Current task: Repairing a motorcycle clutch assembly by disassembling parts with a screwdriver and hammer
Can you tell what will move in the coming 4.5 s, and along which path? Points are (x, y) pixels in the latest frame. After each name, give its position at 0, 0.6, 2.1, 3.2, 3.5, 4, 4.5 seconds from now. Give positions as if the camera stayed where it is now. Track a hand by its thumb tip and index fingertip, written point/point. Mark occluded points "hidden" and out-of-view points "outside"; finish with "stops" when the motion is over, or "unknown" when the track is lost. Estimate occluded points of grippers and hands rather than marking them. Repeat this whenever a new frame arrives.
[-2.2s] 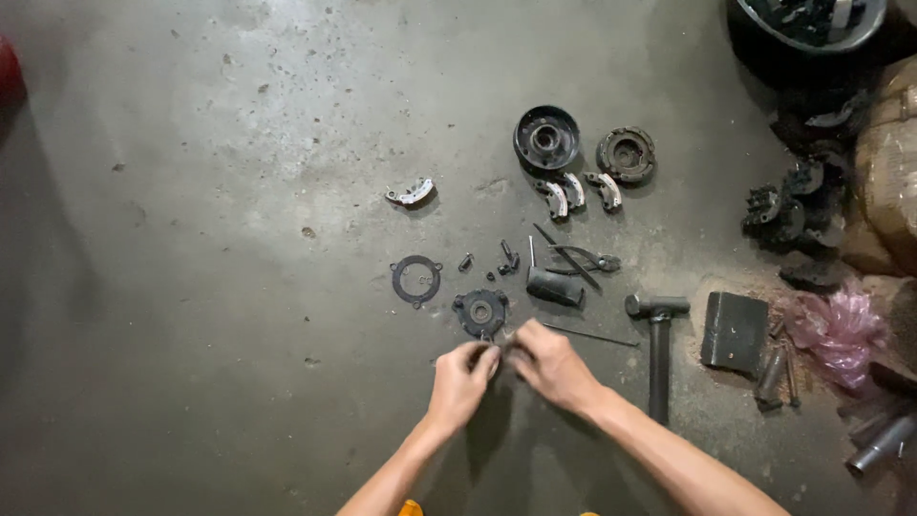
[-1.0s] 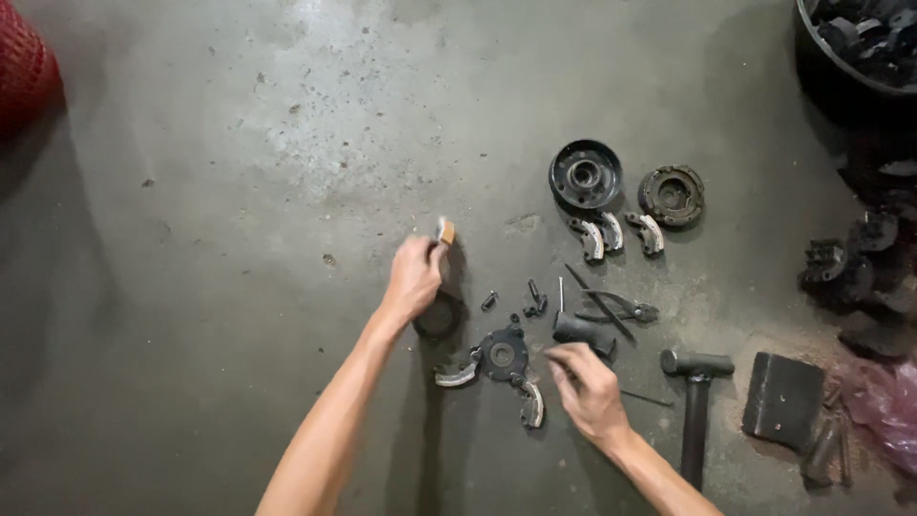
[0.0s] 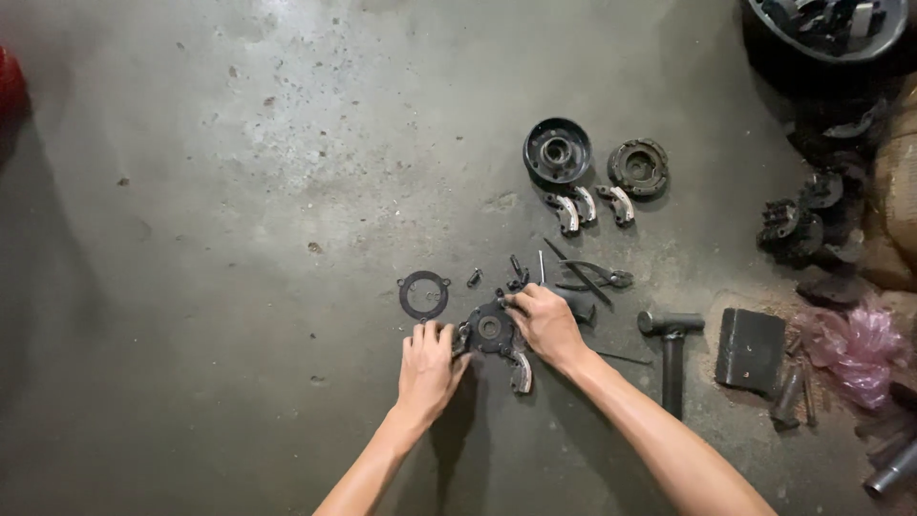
curved silver clutch shoe: (512, 302) (507, 296) hidden hidden (497, 315) (504, 316) (506, 314)
curved silver clutch shoe: (461, 338) (447, 334) (429, 340) (419, 335) stops
small black rubber damper: (500, 292) (500, 292) hidden (499, 311) (497, 340) hidden hidden
left hand: (466, 357)/(452, 331) (440, 345)/(446, 332) (461, 365)/(467, 352) (482, 319)/(491, 318) (494, 340)/(496, 338) (480, 344)/(482, 332) (500, 288)/(503, 282)
right hand: (510, 312)/(510, 306) (502, 310)/(505, 304) (473, 319)/(480, 319) (508, 322)/(505, 306) (500, 351)/(497, 337) (505, 343)/(506, 335) (498, 341)/(503, 343)

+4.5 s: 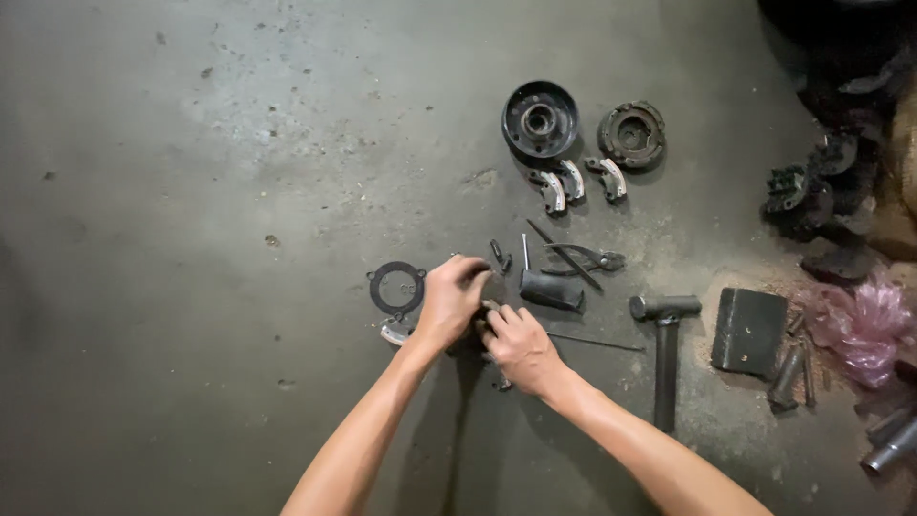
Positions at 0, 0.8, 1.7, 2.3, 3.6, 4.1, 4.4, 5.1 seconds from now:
curved silver clutch shoe: (491, 305) (494, 323) (494, 323) hidden (472, 303) (473, 313) (481, 309) (472, 313)
curved silver clutch shoe: (394, 334) (394, 334) (408, 316) (434, 324) (434, 348) (432, 340) (431, 336) (427, 325)
curved silver clutch shoe: (503, 380) (503, 380) (503, 380) (503, 380) (503, 380) (503, 380) (476, 367) (463, 377)
small black rubber damper: (486, 271) (463, 369) hidden hidden hidden hidden hidden hidden
left hand: (484, 278)/(487, 271) (463, 345)/(461, 335) (414, 346)/(431, 332) (441, 344)/(421, 305) (442, 375)/(428, 325) (455, 367)/(457, 311) (476, 367)/(441, 297) (458, 384)/(424, 323)
right hand: (483, 335)/(489, 336) (470, 359)/(463, 341) (457, 356)/(460, 351) (458, 330)/(464, 323) (481, 321)/(495, 315) (493, 320)/(484, 294) (494, 325)/(498, 304) (487, 319)/(510, 328)

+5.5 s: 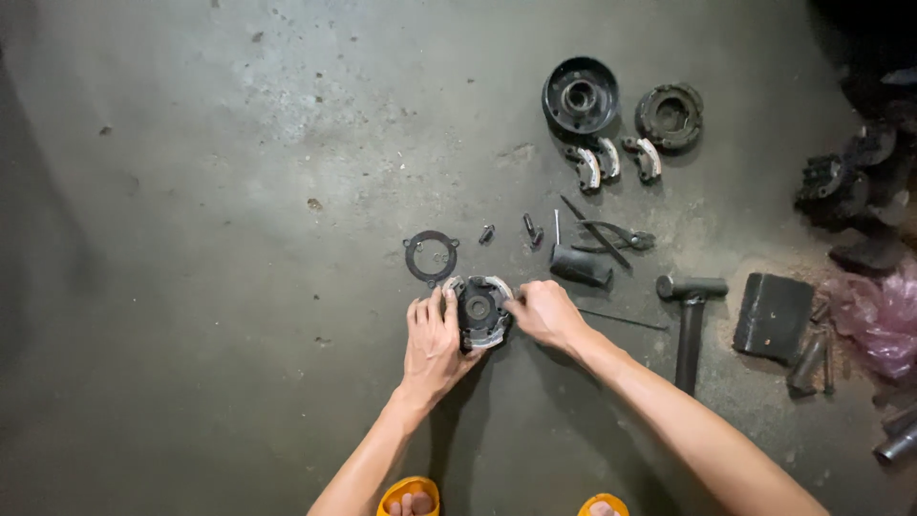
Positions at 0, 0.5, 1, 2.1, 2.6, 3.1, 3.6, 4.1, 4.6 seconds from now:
round dark clutch backing plate: (479, 308) (488, 295) (501, 372) (496, 371) (512, 356) (558, 359) (540, 361) (486, 316) (486, 307)
curved silver clutch shoe: (497, 285) (499, 301) (502, 334) (488, 332) (506, 324) (616, 341) (590, 342) hidden hidden
curved silver clutch shoe: (451, 291) hidden hidden hidden hidden (514, 321) (498, 329) hidden hidden
curved silver clutch shoe: (487, 338) (478, 336) outside outside (554, 463) (580, 515) (523, 485) hidden hidden
small dark coil spring: (487, 234) (487, 234) (487, 234) (487, 234) (487, 234) (487, 234) (487, 234) (487, 234) (491, 257)
left hand: (482, 349)/(451, 289) (435, 363)/(433, 325) (531, 443)/(496, 296) (518, 435)/(494, 312) (539, 424)/(488, 296) (570, 438)/(512, 307) (546, 428)/(497, 313) (450, 352)/(441, 318) (475, 347)/(465, 280)
right hand: (506, 305)/(524, 314) (491, 327)/(452, 269) (523, 422)/(504, 302) (517, 416)/(505, 277) (534, 403)/(501, 295) (624, 322)/(563, 299) (600, 324)/(548, 312) (479, 354)/(468, 287) (484, 236)/(483, 239)

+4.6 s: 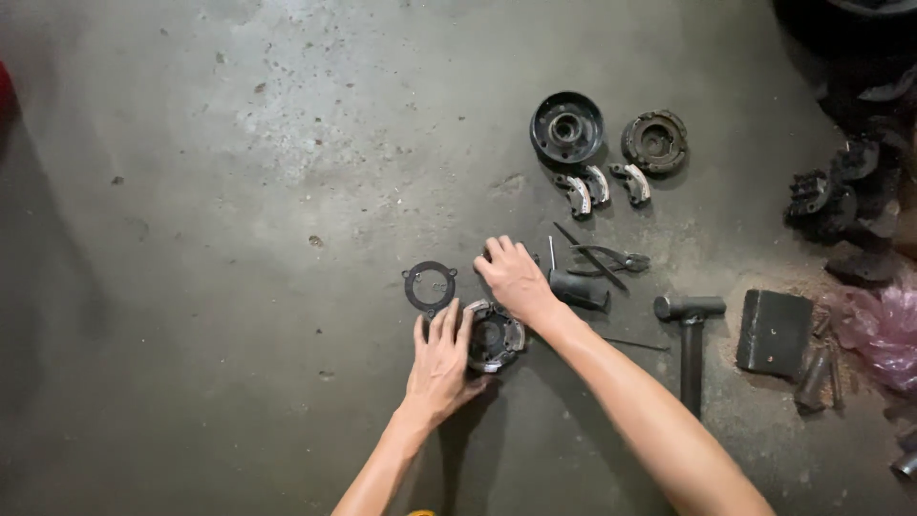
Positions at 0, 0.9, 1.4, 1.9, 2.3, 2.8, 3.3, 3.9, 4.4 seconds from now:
round dark clutch backing plate: (490, 337) (491, 338) (491, 338) (491, 333) (489, 332) (496, 343) (494, 314) stops
small dark coil spring: (490, 294) (505, 334) (492, 337) (489, 358) hidden hidden hidden hidden hidden
small dark coil spring: (525, 251) (525, 251) (525, 251) (525, 251) (525, 251) (525, 251) (517, 249) (519, 325) (493, 339)
left hand: (481, 377)/(468, 311) (497, 350)/(498, 344) (493, 358)/(496, 343) (497, 362)/(493, 361) (491, 360)/(488, 353) (513, 381)/(475, 326) (496, 351)/(490, 298) (518, 344)/(519, 340) (502, 338)/(498, 339)
right hand: (485, 266)/(484, 269) (517, 333)/(513, 323) (508, 351)/(500, 333) (525, 337)/(522, 328) (506, 341)/(523, 316) (539, 318)/(537, 319) (515, 260)/(521, 251) (527, 328)/(519, 311) (546, 308)/(539, 301)

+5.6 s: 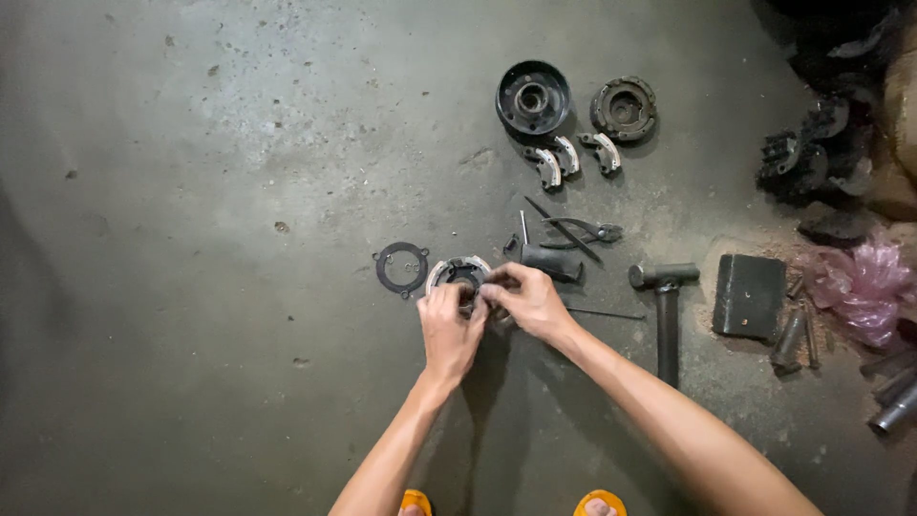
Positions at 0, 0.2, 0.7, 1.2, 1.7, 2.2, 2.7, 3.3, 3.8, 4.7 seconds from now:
round dark clutch backing plate: (463, 288) (463, 288) (463, 288) (458, 293) (455, 306) (472, 295) (470, 292) (470, 292) (472, 290) (472, 321)
small dark coil spring: (512, 244) (512, 244) (512, 244) (512, 244) (512, 244) (506, 229) (479, 321) (458, 319) hidden hidden
long thin metal pick tool: (599, 312) (599, 312) (599, 312) (599, 312) (599, 312) (599, 312) (599, 312) (599, 312) (599, 312) (526, 329)
left hand: (483, 301)/(476, 295) (484, 320)/(481, 310) (476, 325)/(477, 320) (473, 315)/(462, 316) (485, 357)/(437, 303) (438, 328)/(455, 282) (474, 332)/(477, 327) (466, 312)/(462, 309) (480, 316)/(477, 315) (467, 340)/(432, 291)
right hand: (487, 291)/(488, 281) (482, 312)/(482, 301) (487, 319)/(485, 309) (483, 292)/(488, 278) (493, 276)/(501, 280) (510, 240)/(502, 231) (493, 314)/(491, 307) (514, 306)/(508, 291) (493, 299)/(507, 289) (524, 326)/(528, 322)

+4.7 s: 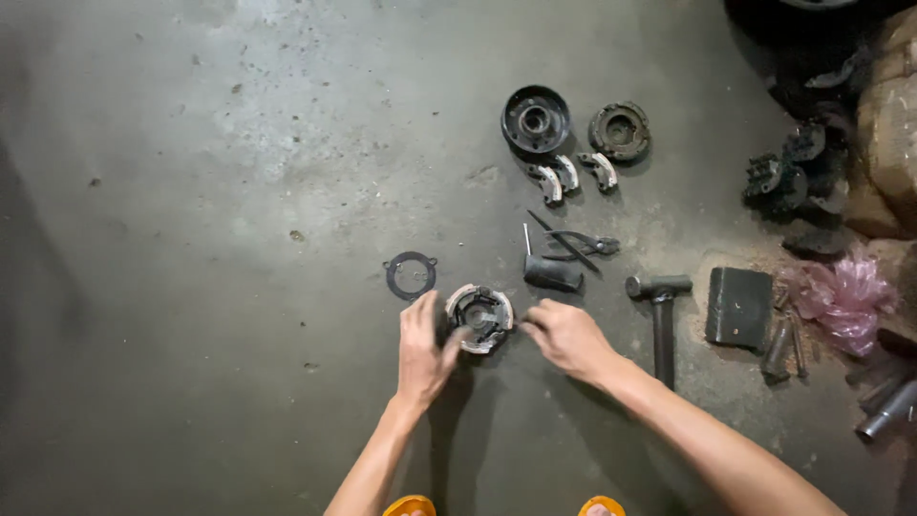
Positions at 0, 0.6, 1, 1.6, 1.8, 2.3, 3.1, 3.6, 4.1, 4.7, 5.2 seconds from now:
long thin metal pick tool: (533, 324) (497, 328) (484, 331) (500, 323) (506, 320) (520, 313) (491, 329) hidden hidden (513, 300) (506, 315)
left hand: (475, 337)/(442, 289) (468, 325)/(455, 295) (465, 323)/(451, 303) (465, 325)/(454, 316) (472, 333)/(460, 308) (489, 343)/(450, 303) (472, 315)/(462, 295) (472, 317)/(455, 304) (470, 303)/(461, 297) (484, 334)/(446, 299) (477, 317)/(462, 285)
right hand: (530, 323)/(534, 319) (499, 333)/(504, 334) (488, 335)/(487, 333) (464, 305)/(468, 311) (482, 296)/(486, 304) (526, 318)/(535, 324) (497, 332)/(492, 333) (496, 318)/(497, 326) (474, 292)/(481, 296) (519, 305)/(526, 311) (508, 320)/(509, 320)

